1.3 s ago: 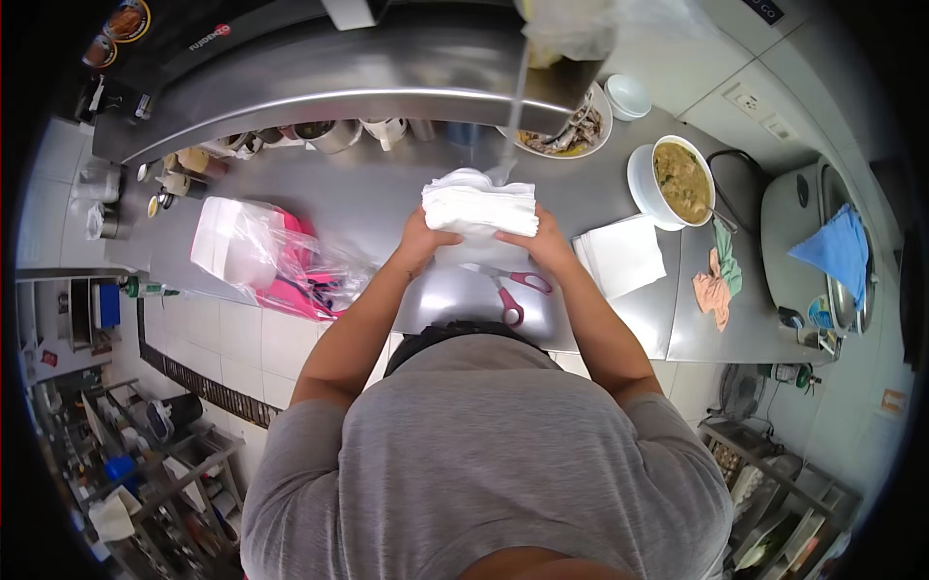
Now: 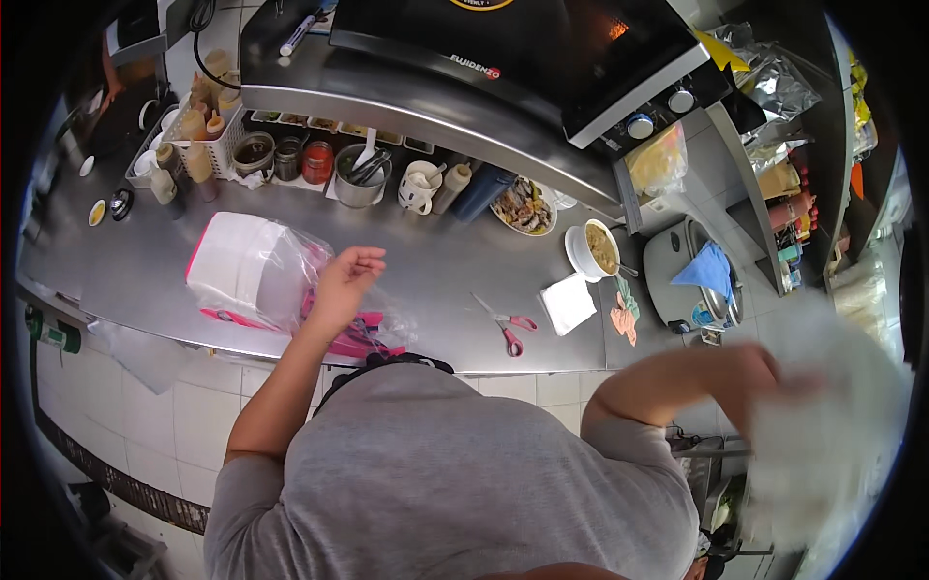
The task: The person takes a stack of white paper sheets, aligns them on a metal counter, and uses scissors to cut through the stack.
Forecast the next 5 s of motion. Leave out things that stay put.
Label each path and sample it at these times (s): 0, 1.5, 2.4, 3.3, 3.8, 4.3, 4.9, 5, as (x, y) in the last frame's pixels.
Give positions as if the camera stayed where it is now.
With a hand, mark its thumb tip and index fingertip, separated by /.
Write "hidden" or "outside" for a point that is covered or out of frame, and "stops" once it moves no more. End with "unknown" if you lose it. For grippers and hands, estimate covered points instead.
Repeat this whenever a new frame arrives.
thick stack of white paper napkins: (820, 428) (450, 288) (488, 291) (479, 310) (455, 300) (451, 308) (454, 316) (462, 300)
left hand: (375, 270)/(379, 251) (429, 278)/(415, 257) (445, 256)/(465, 268) (462, 299)/(450, 287) (427, 322)/(414, 289) (426, 319)/(420, 287) (436, 324)/(420, 295) (440, 308)/(423, 277)
right hand: (771, 322)/(795, 318) (470, 283)/(474, 257) (513, 248)/(506, 230) (530, 263)/(468, 279) (457, 327)/(460, 294) (451, 328)/(467, 280) (455, 320)/(456, 295) (465, 314)/(462, 295)

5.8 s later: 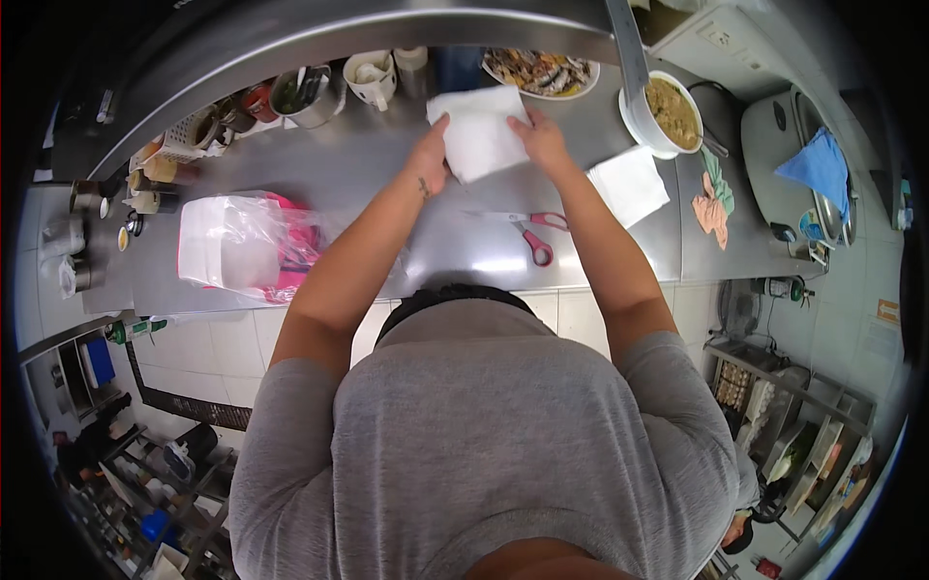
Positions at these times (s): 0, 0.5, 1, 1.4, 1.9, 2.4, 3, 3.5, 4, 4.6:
thin stack of white paper napkins: (629, 186) (629, 186) (613, 173) (591, 171) (596, 176) (600, 204) (629, 175) (662, 187) stops
red-handled scissors: (523, 225) (554, 237) (655, 293) (684, 232) stops
single white paper sheet: hidden hidden hidden hidden hidden (717, 241) (575, 241) (619, 237) stops
single white paper sheet: hidden hidden hidden hidden hidden hidden hidden hidden (624, 185) (550, 182)
left hand: (448, 109)/(450, 123) (475, 159)/(486, 128) (568, 186)/(578, 173) (564, 202)/(567, 189) (562, 181)/(560, 176) (606, 172)/(597, 146) (440, 202)/(415, 198) (521, 229)/(520, 191) (605, 199)/(619, 162) (477, 135)/(507, 119)
right hand: (510, 123)/(524, 116) (546, 258)/(547, 238) (628, 305)/(638, 285) (645, 215)/(649, 198) (583, 189)/(580, 185) (648, 166)/(644, 154) (587, 199)/(589, 175) (593, 194)/(591, 191) (648, 182)/(638, 174) (593, 179)/(558, 152)

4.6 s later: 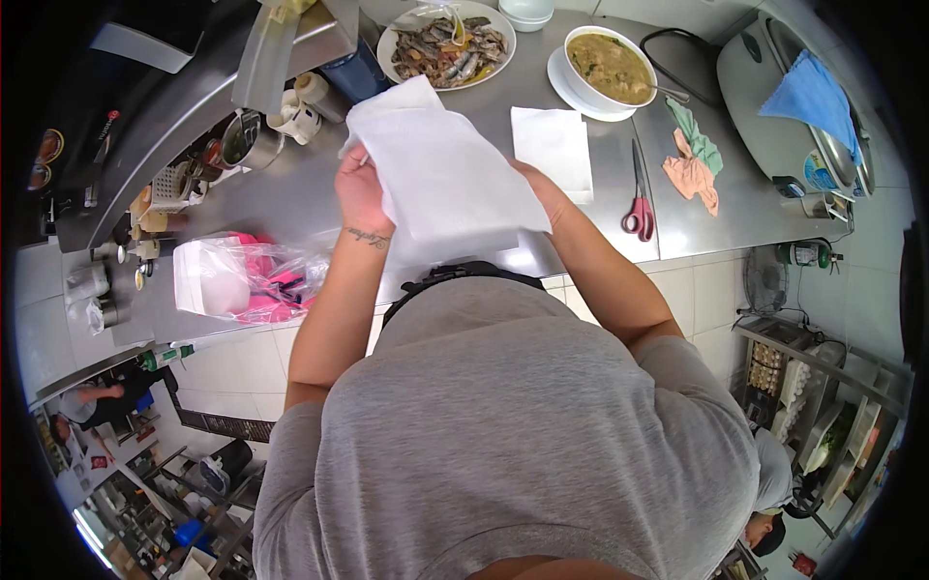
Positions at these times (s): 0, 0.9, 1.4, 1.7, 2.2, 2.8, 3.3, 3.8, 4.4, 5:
single white paper sheet: (447, 174) (467, 204) (410, 176) (434, 219) (442, 215) stops
single white paper sheet: hidden hidden hidden hidden hidden hidden hidden hidden (477, 179) (460, 214)
left hand: (360, 148)/(387, 123) (383, 189)/(400, 188) (394, 163)/(384, 146) (369, 216)/(357, 189) (395, 231)/(367, 203) (382, 231)/(372, 196) (384, 232)/(371, 192) (409, 228)/(399, 184) (468, 201)/(450, 146) (471, 200)/(476, 179)
right hand: (495, 160)/(464, 140) (506, 164)/(503, 166) (481, 192)/(486, 178) (487, 189)/(484, 178) (496, 179)/(501, 162) (492, 171)/(500, 160) (496, 168)/(501, 160) (536, 183)/(531, 168) (492, 176)/(492, 177) (465, 177)/(456, 186)

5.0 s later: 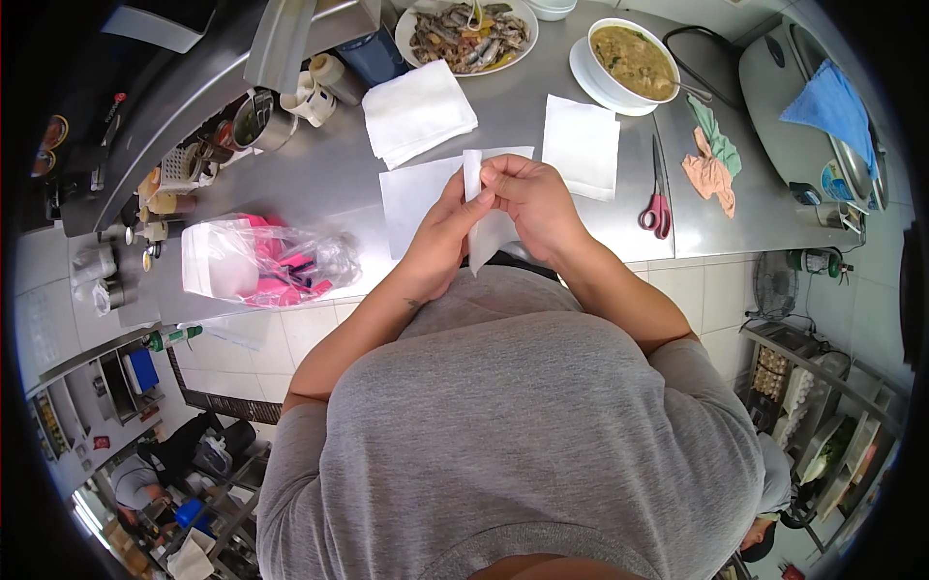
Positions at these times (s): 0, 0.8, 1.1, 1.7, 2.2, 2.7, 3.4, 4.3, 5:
single white paper sheet: (478, 203) (454, 151) (466, 169) (458, 204) (461, 205) (471, 194) (468, 223) stops
single white paper sheet: hidden hidden hidden hidden hidden hidden (514, 164) (511, 113) (560, 146)
left hand: (491, 189)/(495, 167) (405, 190)/(408, 192) (418, 212)/(415, 203) (393, 220)/(394, 230) (403, 217)/(382, 206) (461, 233)/(456, 184) (496, 194)/(472, 148) (447, 155)/(424, 123) (402, 154)/(412, 138)
right hand: (484, 165)/(475, 174) (540, 158)/(538, 167) (533, 136)/(519, 133) (532, 204)/(533, 171) (547, 186)/(552, 161) (552, 174)/(555, 166) (512, 148)/(505, 155) (520, 132)/(511, 113) (483, 151)/(493, 105)

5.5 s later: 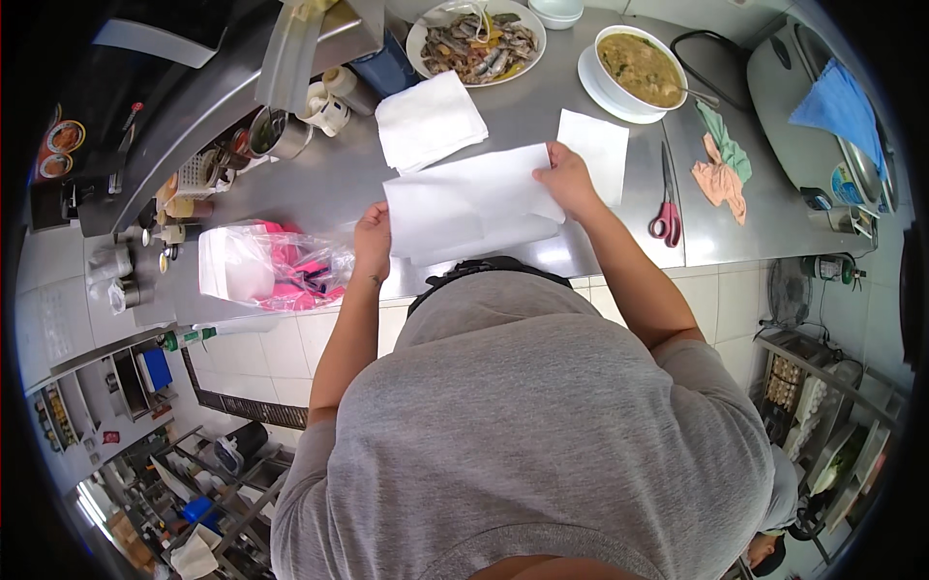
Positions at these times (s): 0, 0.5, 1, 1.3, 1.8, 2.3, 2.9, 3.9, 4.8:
single white paper sheet: hidden hidden hidden hidden hidden hidden (495, 166) (503, 154) (480, 208)
left hand: (392, 205)/(397, 200) (402, 204)/(406, 207) (404, 200)/(403, 203) (396, 200)/(382, 197) (419, 196)/(410, 183) (424, 199)/(417, 187) (497, 177)/(474, 145) (463, 193)/(522, 162) (422, 223)/(415, 189)
right hand: (536, 170)/(532, 150) (541, 174)/(547, 153) (540, 172)/(550, 150) (575, 181)/(580, 161) (583, 187)/(585, 179) (593, 168)/(592, 166) (523, 140)/(512, 147) (564, 146)/(564, 96) (547, 173)/(553, 179)

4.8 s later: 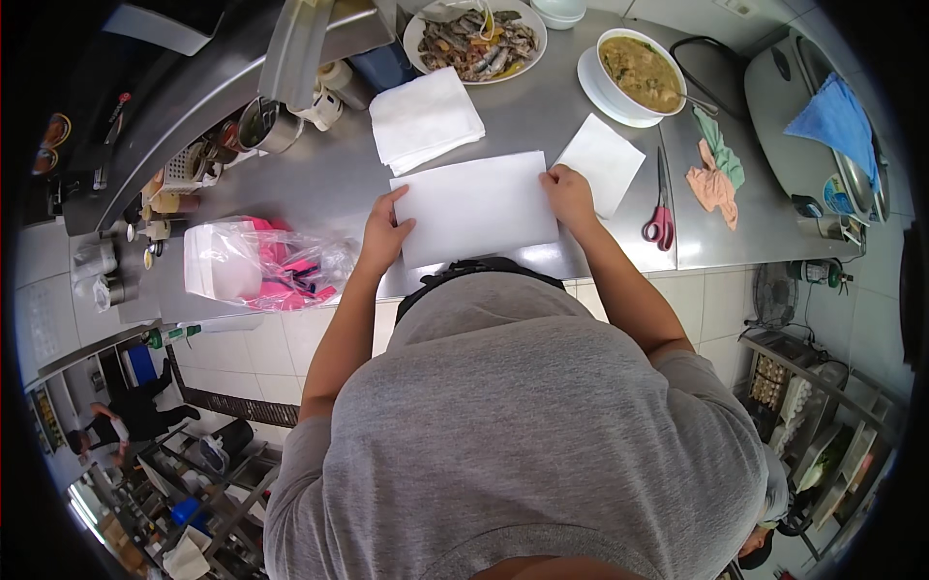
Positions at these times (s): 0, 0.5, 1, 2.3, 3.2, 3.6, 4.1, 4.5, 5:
single white paper sheet: hidden hidden (580, 170) (472, 147) (483, 170) (491, 154) (478, 178) (473, 172) (480, 209)
left hand: (413, 221)/(407, 187) (414, 219)/(405, 185) (430, 204)/(414, 166) (473, 194)/(460, 188) (417, 161)/(444, 159) (430, 167)/(438, 141) (448, 173)/(469, 164) (455, 168)/(460, 148) (391, 166)/(395, 165)
right hand: (542, 173)/(547, 179) (555, 176)/(563, 174) (587, 163)/(591, 161) (486, 189)/(491, 175) (494, 233)/(487, 173) (523, 170)/(514, 166) (482, 235)/(484, 193) (493, 207)/(491, 189) (543, 171)/(542, 162)

